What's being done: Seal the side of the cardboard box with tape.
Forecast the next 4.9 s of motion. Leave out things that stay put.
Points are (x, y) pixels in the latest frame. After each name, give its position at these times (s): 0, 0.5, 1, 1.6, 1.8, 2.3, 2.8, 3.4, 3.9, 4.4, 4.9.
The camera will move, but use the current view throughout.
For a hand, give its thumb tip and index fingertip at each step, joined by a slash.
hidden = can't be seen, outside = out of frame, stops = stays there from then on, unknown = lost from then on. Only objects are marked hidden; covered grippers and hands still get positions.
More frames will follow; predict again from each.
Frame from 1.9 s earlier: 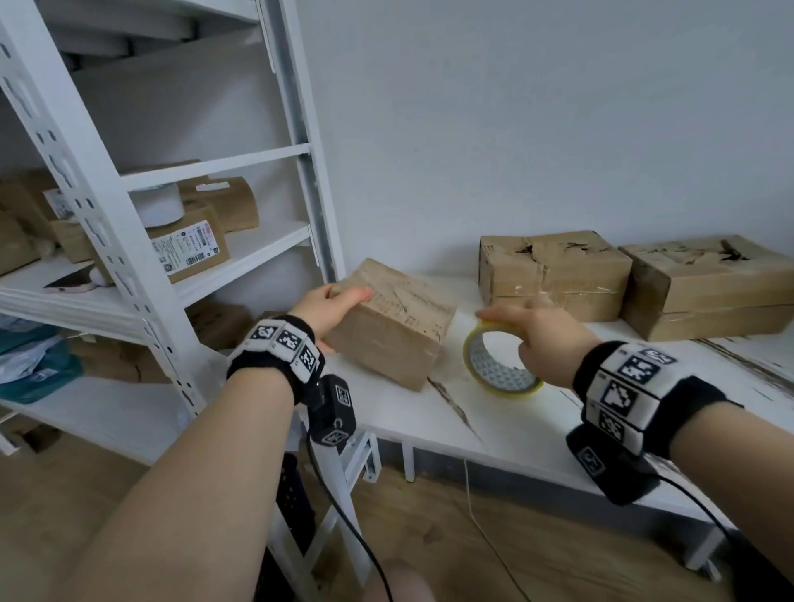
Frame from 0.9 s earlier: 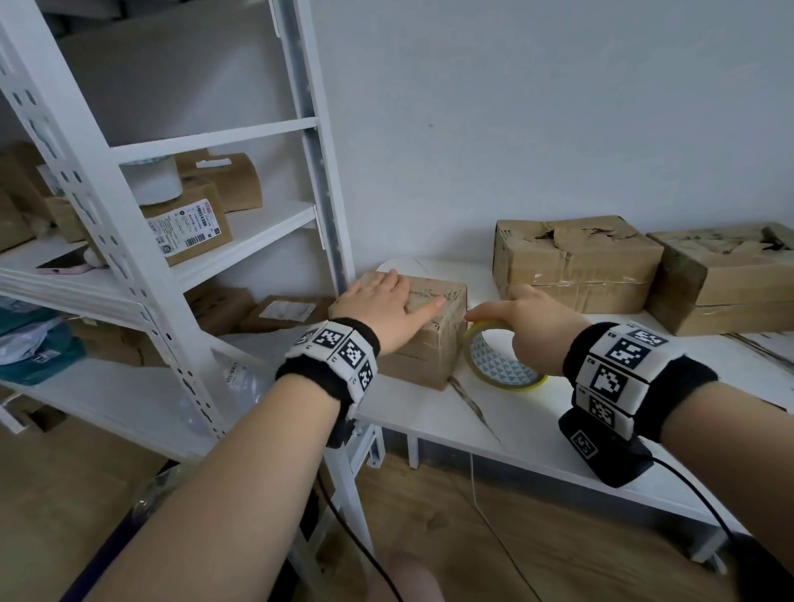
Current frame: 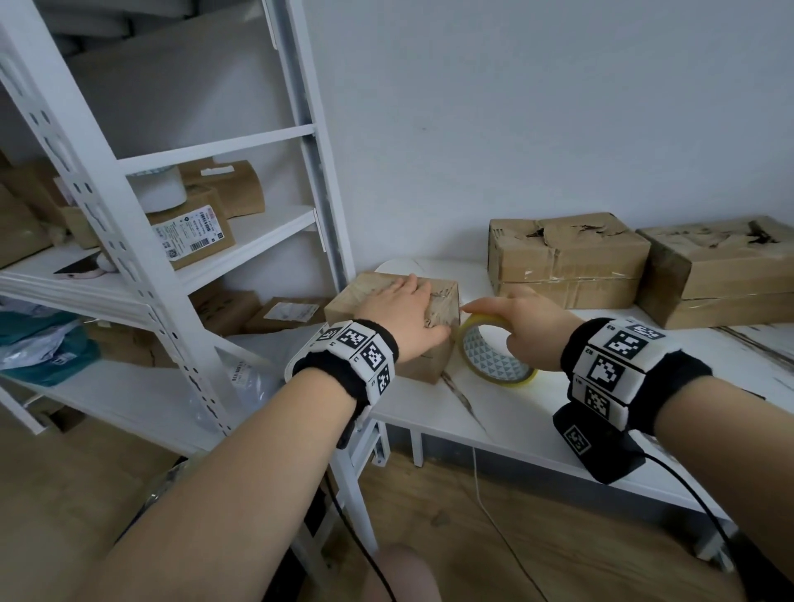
small cardboard box: (399, 323) (415, 322) (439, 317) (446, 310) (447, 307) stops
yellow tape roll: (498, 350) (495, 358) (509, 380) (506, 369) (506, 369) (506, 369) (506, 369) (506, 369) (506, 369) (523, 368) (548, 374)
black utility knife: hidden hidden hidden (632, 359) (633, 360) (527, 288) (486, 300) (511, 301) (597, 356) (609, 378) (609, 378)
left hand: (450, 324)/(429, 276) (446, 336)/(403, 277) (452, 333)/(442, 285) (465, 307)/(448, 284) (471, 314)/(448, 285) (467, 316)/(446, 287) (466, 323)/(444, 309) (460, 350)/(447, 286) (459, 322)/(446, 285) (475, 317)/(448, 301) (468, 329)/(451, 296)
right hand: (519, 328)/(458, 299) (504, 352)/(466, 302) (477, 367)/(492, 314) (644, 397)/(659, 370) (648, 365)/(644, 354) (548, 302)/(533, 292) (511, 287)/(508, 300) (542, 280)/(534, 296) (588, 351)/(607, 353) (498, 343)/(495, 317) (517, 336)/(522, 317)

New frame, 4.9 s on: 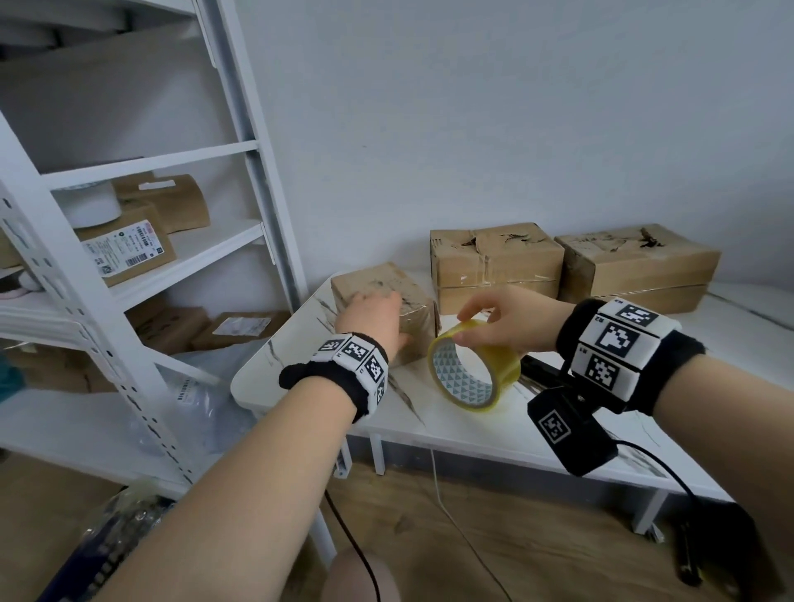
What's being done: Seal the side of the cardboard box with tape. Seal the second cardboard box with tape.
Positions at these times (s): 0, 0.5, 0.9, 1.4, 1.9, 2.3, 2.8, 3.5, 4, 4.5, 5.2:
small cardboard box: (387, 308) (382, 321) (381, 316) (370, 317) (372, 308) (379, 278) (382, 260) (373, 263) stops
yellow tape roll: (473, 366) (467, 360) (465, 353) (425, 368) (416, 356) (402, 314) (388, 292) (546, 296) (650, 327) (690, 324) (690, 324)
black utility knife: (543, 372) (543, 372) (543, 372) (543, 372) (543, 372) (543, 372) (543, 372) (543, 372) (543, 372) (557, 371) (585, 358)
left hand: (409, 332)/(393, 301) (387, 355)/(377, 299) (392, 333)/(377, 292) (367, 325)/(332, 280) (375, 310)/(399, 287) (371, 286)/(374, 259) (373, 268)/(378, 249) (466, 273)/(459, 246) (484, 290)/(481, 283) (485, 282)/(479, 275) (461, 280)/(442, 252)
right hand: (447, 334)/(454, 317) (436, 327)/(452, 310) (442, 318)/(443, 309) (390, 333)/(399, 306) (385, 331)/(399, 311) (378, 301)/(396, 286) (371, 282)/(405, 251) (537, 263)/(545, 285) (631, 315)/(651, 316) (574, 380)/(608, 372) (541, 288)/(563, 274)

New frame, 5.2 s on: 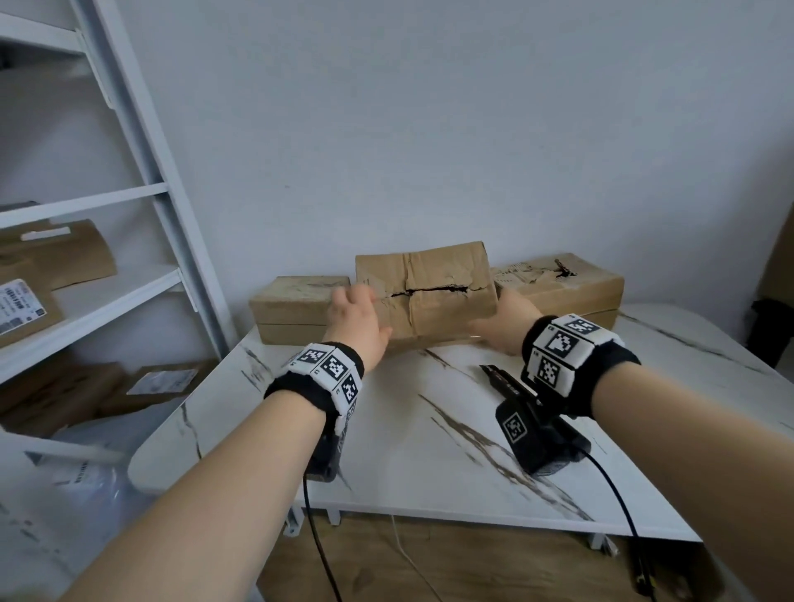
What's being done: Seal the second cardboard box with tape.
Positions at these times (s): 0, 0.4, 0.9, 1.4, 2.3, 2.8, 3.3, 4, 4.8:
cardboard box with torn top: (426, 295) (406, 316) (391, 384) (390, 380) (391, 383) (392, 386) (389, 387) (386, 388) (378, 390)
left hand: (388, 323)/(368, 294) (375, 323)/(332, 315) (355, 356)/(334, 350) (335, 329)/(333, 343) (354, 335)/(350, 343) (374, 346)/(360, 357) (369, 342)/(363, 347) (366, 344)/(364, 334) (354, 343)/(362, 332)
right hand: (468, 325)/(489, 309) (464, 324)/(472, 328) (429, 347)/(446, 347) (412, 329)/(420, 338) (438, 335)/(414, 332) (433, 340)/(419, 323) (440, 338)/(418, 329) (434, 334)/(428, 316) (377, 364)/(386, 338)

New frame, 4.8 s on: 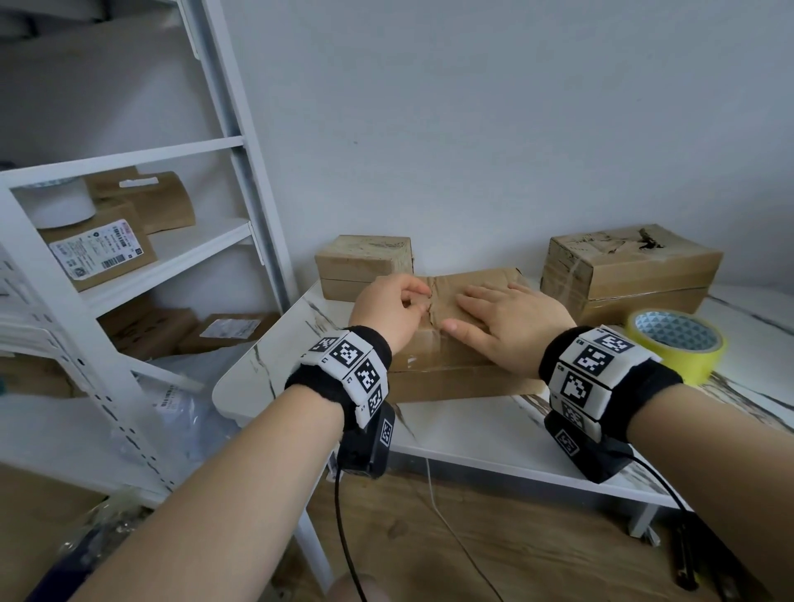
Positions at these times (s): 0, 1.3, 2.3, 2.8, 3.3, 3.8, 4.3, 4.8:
yellow tape roll: (672, 346) (672, 346) (672, 346) (696, 354) (709, 345) (702, 277) (715, 244) (723, 257)
cardboard box with torn top: (459, 338) (449, 334) (465, 341) (575, 367) (686, 372) stops
left hand: (422, 299)/(430, 289) (439, 356)/(422, 288) (443, 365)/(424, 278) (564, 337)/(547, 269) (620, 327)/(595, 276) (632, 280)/(578, 241) (634, 239)/(598, 189) (590, 202)/(595, 201)
right hand: (447, 319)/(453, 297) (447, 334)/(443, 294) (451, 342)/(447, 285) (663, 365)/(683, 357) (686, 343)/(688, 332) (648, 307)/(674, 293) (647, 279)/(674, 270) (641, 294)/(669, 281)

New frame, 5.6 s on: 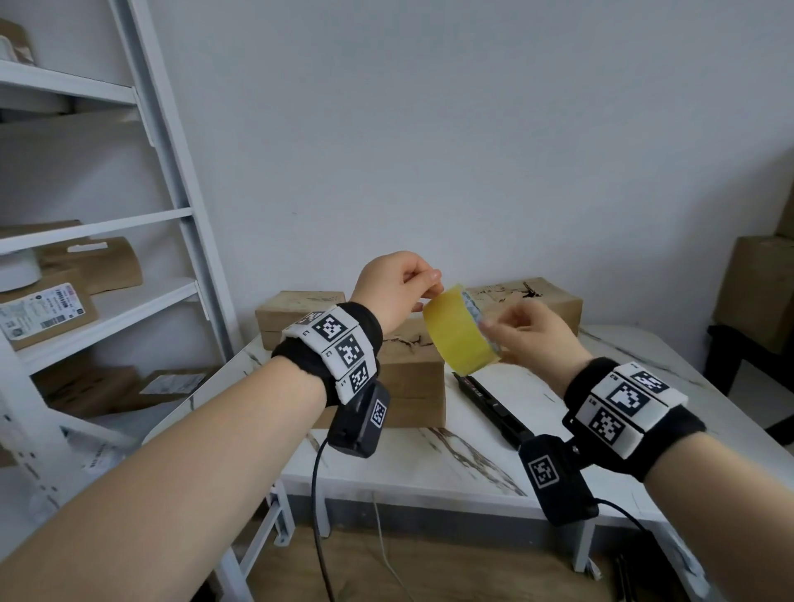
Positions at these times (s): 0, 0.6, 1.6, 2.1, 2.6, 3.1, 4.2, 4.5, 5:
yellow tape roll: (462, 329) (472, 367) (404, 340) (363, 420) (360, 423) (374, 415) (444, 390) (449, 360) (444, 366)
cardboard box with torn top: (397, 375) (397, 375) (397, 375) (397, 375) (397, 375) (354, 374) (378, 380) stops
left hand: (433, 270)/(439, 279) (418, 296)/(420, 308) (340, 305)/(360, 304) (369, 339)/(389, 317) (355, 346)/(372, 327) (329, 386)/(312, 339) (373, 375)/(329, 357) (394, 367)/(344, 338) (417, 299)/(417, 313)
right hand: (477, 322)/(488, 326) (489, 334)/(459, 314) (413, 318)/(399, 278) (364, 349)/(382, 327) (366, 369)/(369, 372) (379, 365)/(380, 370) (427, 342)/(429, 349) (434, 318)/(430, 325) (425, 317)/(445, 285)

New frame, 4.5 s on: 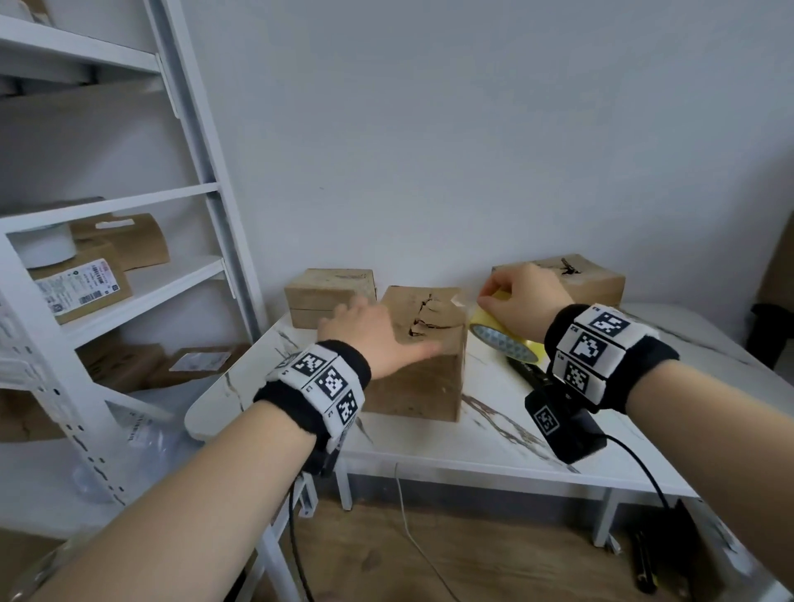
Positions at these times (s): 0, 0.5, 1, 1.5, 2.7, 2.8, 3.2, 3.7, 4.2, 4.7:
yellow tape roll: (505, 335) (503, 339) (521, 350) (519, 330) (503, 344) (500, 344) (495, 350) stops
left hand: (443, 343)/(385, 314) (471, 272)/(472, 287) (461, 256)/(459, 278) (401, 242)/(403, 257) (356, 301)/(343, 315) (355, 301)/(341, 316) (353, 308)/(340, 323) (366, 325)/(355, 347) (337, 320)/(350, 310) (432, 343)/(400, 322)
right hand: (482, 294)/(478, 301) (481, 291)/(496, 258) (499, 309)/(498, 304) (503, 259)/(519, 293) (455, 307)/(508, 306) (453, 308)/(503, 308) (447, 314)/(497, 319) (445, 322)/(496, 325) (445, 321)/(498, 326) (459, 303)/(477, 313)

